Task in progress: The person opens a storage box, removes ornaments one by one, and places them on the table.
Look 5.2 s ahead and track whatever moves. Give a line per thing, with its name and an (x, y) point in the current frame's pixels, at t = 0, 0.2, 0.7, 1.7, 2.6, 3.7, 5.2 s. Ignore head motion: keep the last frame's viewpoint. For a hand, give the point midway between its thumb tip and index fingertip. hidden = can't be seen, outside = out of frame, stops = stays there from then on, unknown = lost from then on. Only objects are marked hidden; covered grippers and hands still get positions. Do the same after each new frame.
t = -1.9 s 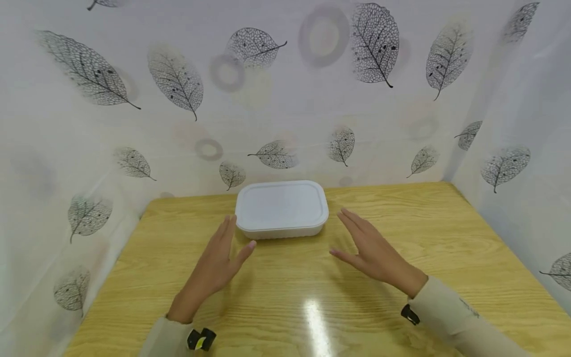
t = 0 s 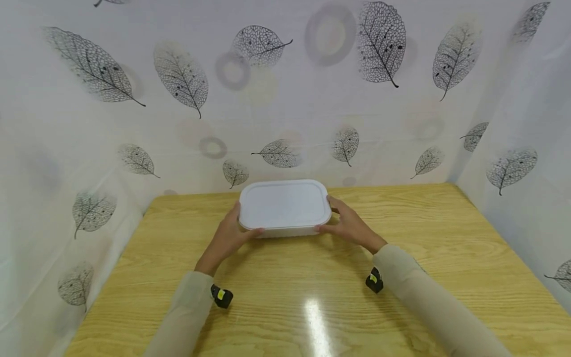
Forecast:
white plastic lid: (285, 204) (285, 204) (285, 204) (282, 201) (283, 215) (287, 249) (288, 274)
left hand: (250, 214) (251, 215) (250, 215) (247, 213) (245, 230) (242, 271) (244, 293)
right hand: (320, 212) (320, 211) (320, 211) (319, 209) (327, 222) (337, 259) (336, 283)

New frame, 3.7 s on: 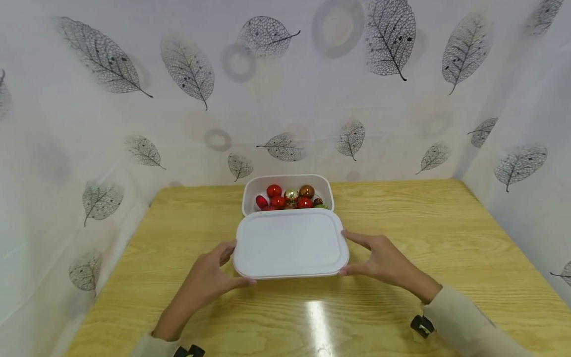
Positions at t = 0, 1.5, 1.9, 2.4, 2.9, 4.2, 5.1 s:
white plastic lid: (291, 242) (292, 266) stops
left hand: (246, 262) (248, 283) (249, 286) (249, 290) (249, 289) (237, 219) (246, 211)
right hand: (341, 253) (339, 276) (337, 277) (337, 277) (337, 277) (330, 230) (312, 205)

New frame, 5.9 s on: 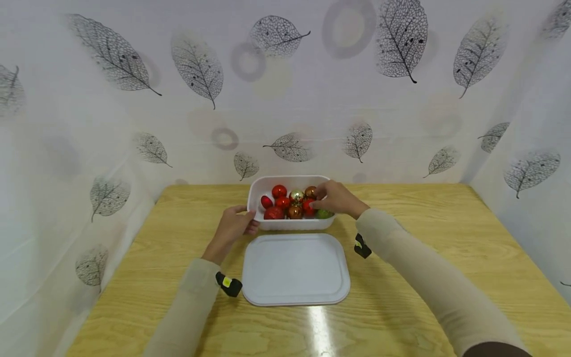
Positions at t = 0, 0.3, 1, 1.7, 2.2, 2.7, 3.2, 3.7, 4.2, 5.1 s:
shiny red ball ornament: (309, 206) (309, 206) (305, 207) (302, 208) (304, 204) (312, 196) (330, 188) (355, 190) (357, 204) (353, 206)
right hand: (312, 200) (309, 201) (304, 209) (302, 211) (303, 210) (309, 199) (328, 190) (352, 191) (355, 204) (356, 204)

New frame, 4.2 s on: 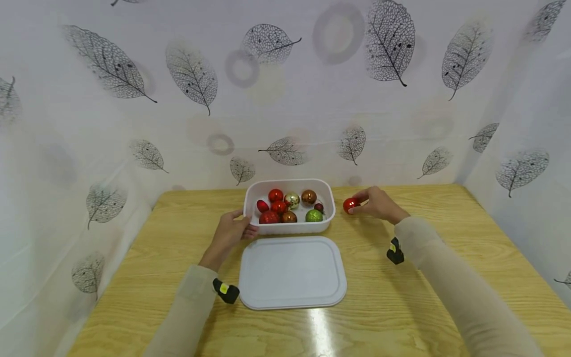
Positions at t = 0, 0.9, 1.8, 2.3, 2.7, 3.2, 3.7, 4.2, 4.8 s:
green glitter ball ornament: (314, 216) (314, 216) (314, 216) (314, 216) (314, 216) (314, 216) (307, 217) (302, 215) (300, 213)
right hand: (350, 206) (351, 206) (345, 190) (328, 195) (316, 203) (310, 211) (308, 214) (303, 214) (298, 214)

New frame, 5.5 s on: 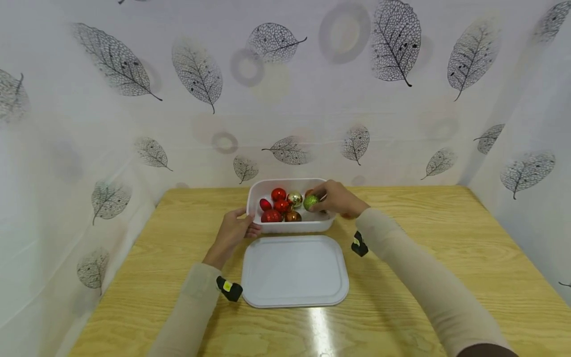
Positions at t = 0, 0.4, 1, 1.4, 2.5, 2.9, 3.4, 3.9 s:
green glitter ball ornament: (312, 202) (325, 192) (362, 191) (370, 195) (369, 209) stops
right hand: (308, 204) (324, 193) (360, 191) (369, 195) (368, 208) (367, 208) (369, 206) (370, 193)

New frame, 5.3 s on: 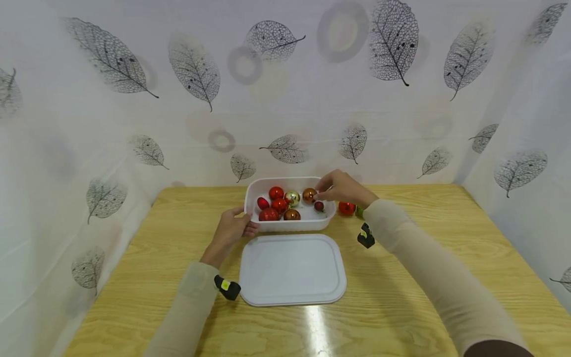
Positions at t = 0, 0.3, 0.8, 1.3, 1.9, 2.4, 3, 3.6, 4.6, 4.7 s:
small dark red ornament: (319, 206) (319, 206) (319, 206) (317, 210) (309, 210) (304, 209) (302, 207) (305, 201) (329, 184) (334, 183)
right hand: (316, 195) (309, 200) (311, 204) (312, 204) (308, 212) (301, 211) (300, 210) (303, 204) (328, 187) (333, 185)

